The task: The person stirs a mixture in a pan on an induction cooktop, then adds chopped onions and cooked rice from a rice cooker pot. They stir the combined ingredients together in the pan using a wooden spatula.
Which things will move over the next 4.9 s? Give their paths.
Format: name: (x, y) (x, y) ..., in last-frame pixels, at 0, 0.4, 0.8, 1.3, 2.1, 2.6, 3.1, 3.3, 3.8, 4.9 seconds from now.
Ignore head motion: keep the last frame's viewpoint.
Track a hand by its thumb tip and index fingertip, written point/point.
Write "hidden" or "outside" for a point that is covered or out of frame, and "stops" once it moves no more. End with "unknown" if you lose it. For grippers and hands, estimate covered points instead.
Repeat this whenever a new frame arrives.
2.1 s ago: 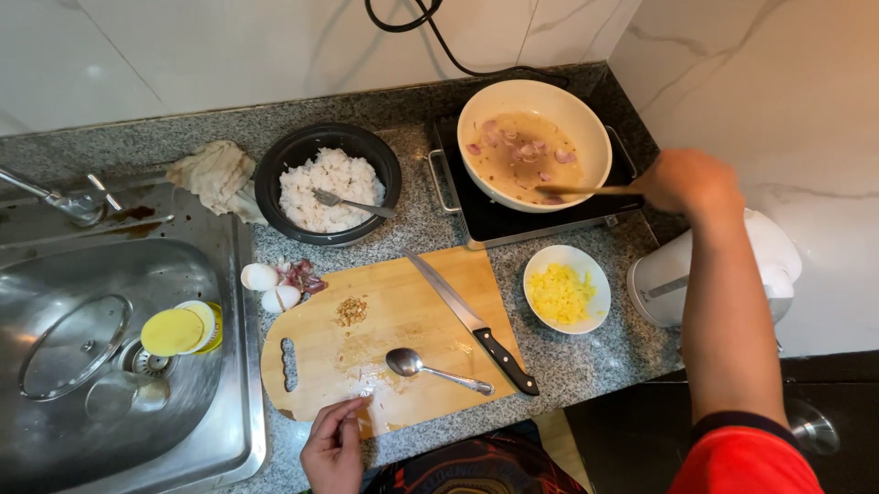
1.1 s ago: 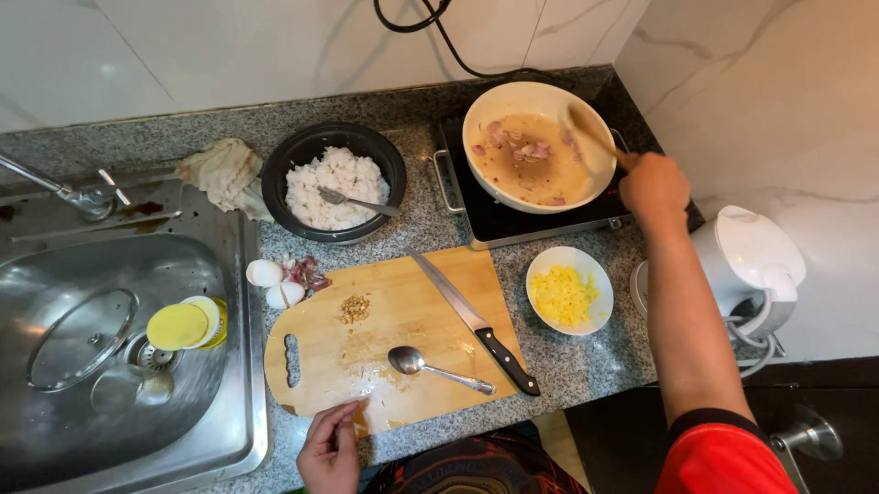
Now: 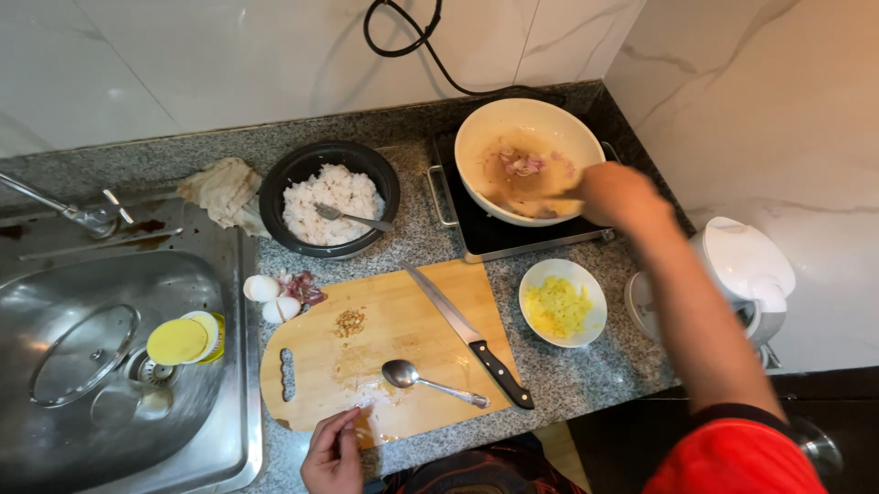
wooden spatula: (560, 202) (575, 155) (615, 186) (610, 173) (604, 165) (562, 175) (577, 197) (588, 164) (525, 163) (574, 178)
left hand: (351, 429)/(358, 417) (367, 428)/(373, 414) (379, 431)/(385, 417) (380, 437)/(384, 422) (346, 444)/(349, 430) (344, 444)/(349, 429) (344, 440)/(349, 428) (349, 437)/(356, 424) stops
right hand: (597, 205)/(562, 195) (621, 157)/(627, 156) (664, 168)/(678, 163) (657, 156)/(663, 152) (646, 148)/(659, 142) (602, 165)/(625, 162) (632, 178)/(647, 177) (630, 142)/(640, 146) (582, 168)/(555, 162) (605, 176)/(639, 166)

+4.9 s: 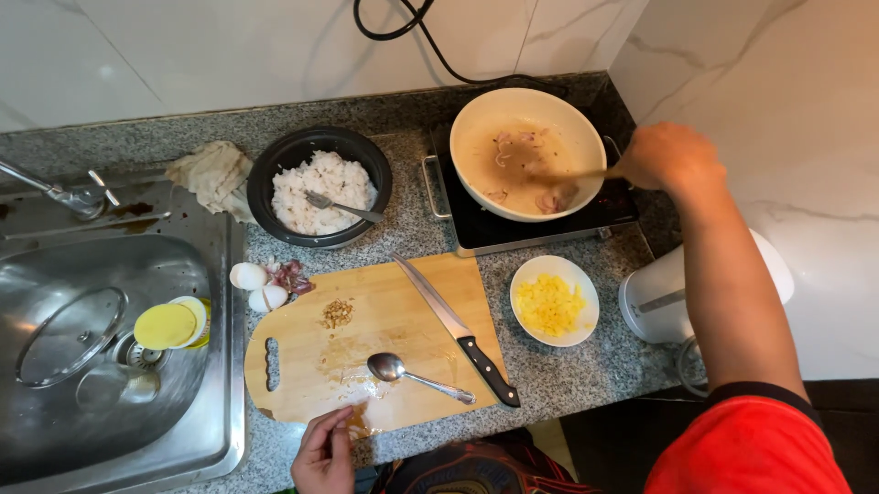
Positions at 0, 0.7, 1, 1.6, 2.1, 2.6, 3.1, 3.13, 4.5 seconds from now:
wooden spatula: (577, 176) (552, 153) (567, 130) (535, 185) (591, 191) (618, 187) (546, 157) (547, 167) (563, 197)
metal fork: (342, 207) (342, 207) (342, 207) (342, 207) (342, 207) (339, 203) hidden hidden (398, 327)
left hand: (342, 430)/(350, 414) (344, 431)/(351, 418) (345, 432)/(353, 417) (347, 431)/(353, 415) (348, 388)/(352, 380) (392, 231)/(376, 195) (342, 199)/(357, 192) (334, 196)/(349, 189) (396, 397)/(405, 379)
right hand: (608, 174)/(644, 166) (604, 143)/(615, 144) (598, 134)/(607, 134) (552, 181)/(579, 179) (631, 184)/(659, 174) (660, 167)/(663, 168) (581, 155)/(580, 150) (590, 155)/(592, 149) (606, 203)/(622, 212)

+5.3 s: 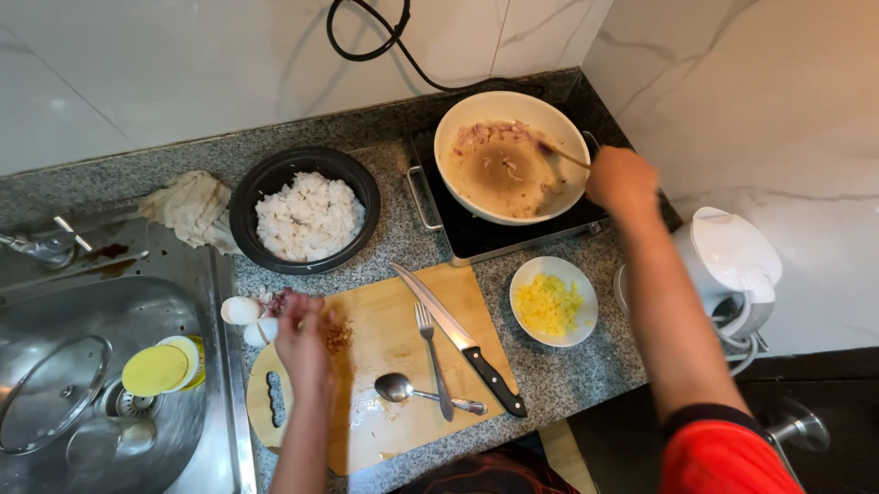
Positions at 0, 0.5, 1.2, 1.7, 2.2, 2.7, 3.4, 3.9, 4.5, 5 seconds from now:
wooden spatula: (566, 156) (541, 199) (507, 165) (584, 177) (560, 152) (604, 176) (570, 158) (570, 177) (576, 184) (568, 150)
black rice cooker pot: (305, 210) (306, 215) (308, 236) (377, 229) (462, 133) (473, 85) (447, 213) (401, 261) (340, 358) (329, 389)
clump of cooked white rice: (309, 217) (310, 221) (310, 234) (368, 233) (452, 138) (468, 86) (441, 216) (393, 262) (336, 353) (328, 380)
left hand: (317, 302)/(294, 299) (315, 251)/(313, 257) (306, 324)/(292, 301) (379, 303)/(338, 280) (457, 199)/(420, 168) (457, 145)/(423, 98) (438, 286)/(409, 264) (394, 343)/(370, 319) (331, 445)/(302, 416) (332, 477)/(298, 445)
right hand: (604, 175)/(608, 180) (577, 206)/(577, 203) (543, 180)/(540, 176) (626, 168)/(631, 171) (597, 148)/(595, 147) (622, 167)/(612, 176) (595, 164)/(594, 157) (612, 162)/(613, 159) (618, 193)/(598, 181) (601, 168)/(604, 165)

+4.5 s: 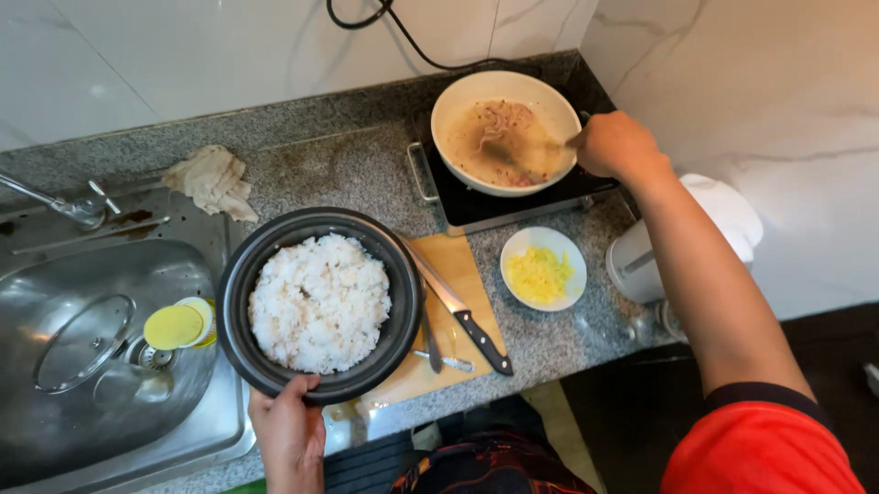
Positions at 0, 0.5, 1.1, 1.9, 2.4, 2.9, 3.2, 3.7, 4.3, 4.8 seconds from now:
wooden spatula: (552, 145) (550, 118) (536, 149) (554, 25) (545, 71) (574, 23) (541, 80) (580, 74) (516, 132) (493, 144)
black rice cooker pot: (320, 305) (310, 333) (370, 213) (490, 69) (493, 34) (515, 7) (525, 23) (528, 23) (351, 115) (314, 178)
clump of cooked white rice: (319, 303) (312, 328) (361, 214) (504, 61) (515, 107) (523, 113) (513, 123) (518, 121) (505, 123) (494, 126)
left hand: (310, 384)/(284, 357) (310, 413)/(281, 384) (369, 290)/(335, 259) (467, 90)/(475, 23) (458, 93)/(487, 19) (459, 65)/outside (465, 79)/(518, 14) (463, 67)/(521, 12) (329, 178)/(317, 130) (311, 215)/(276, 216)
right hand: (591, 152)/(574, 143) (581, 134)/(586, 133) (585, 135)/(573, 134) (596, 68)/(584, 49) (595, 89)/(574, 76) (614, 43)/(600, 33) (572, 89)/(550, 73) (591, 84)/(587, 83) (564, 137)/(561, 145) (547, 148)/(545, 153)

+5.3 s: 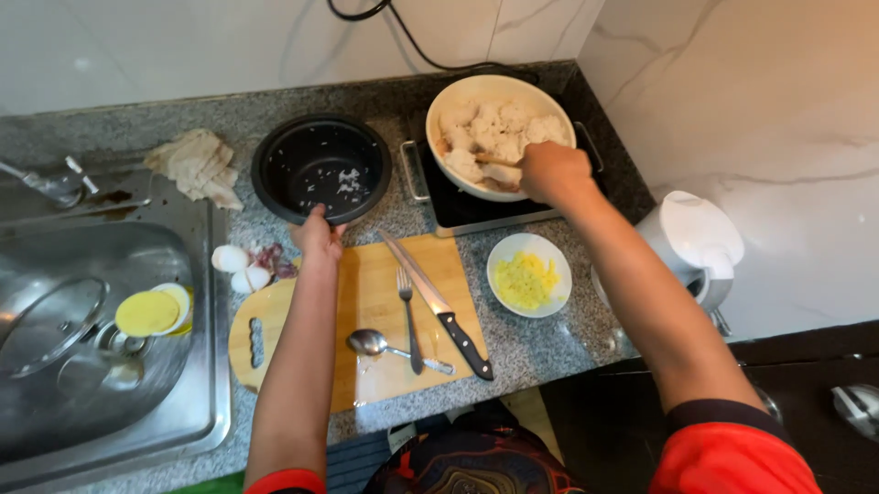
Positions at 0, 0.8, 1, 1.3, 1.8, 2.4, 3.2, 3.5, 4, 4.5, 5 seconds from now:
wooden spatula: (503, 162) (576, 140) (518, 168) (485, 170) (493, 175) (496, 164) (580, 142) (547, 167) (547, 185) (599, 147) (549, 134)
black rice cooker pot: (321, 170) (482, 80) (463, 69) (383, 107) (305, 177) (307, 183) (315, 188) stops
clump of cooked white rice: (500, 140) (526, 158) (534, 141) (512, 141) (500, 137) (501, 138) (505, 145) (511, 145) (507, 149) (509, 155) (498, 156)
left hand: (315, 201)/(294, 211) (449, 145)/(445, 82) (440, 139)/(422, 82) (374, 183)/(336, 141) (317, 223)/(277, 213) (307, 212)/(289, 225) (312, 261)/(297, 245) (366, 272)/(355, 257) (413, 295)/(406, 280) (420, 312)/(418, 300) (310, 307)/(316, 302)
right hand: (529, 175)/(536, 172) (629, 156)/(634, 154) (561, 184)/(570, 183) (514, 186)/(519, 187) (536, 180)/(537, 191) (534, 184)/(542, 183) (624, 161)/(630, 166) (570, 198)/(572, 201) (597, 200)/(597, 203) (639, 150)/(640, 160) (589, 149)/(596, 154)

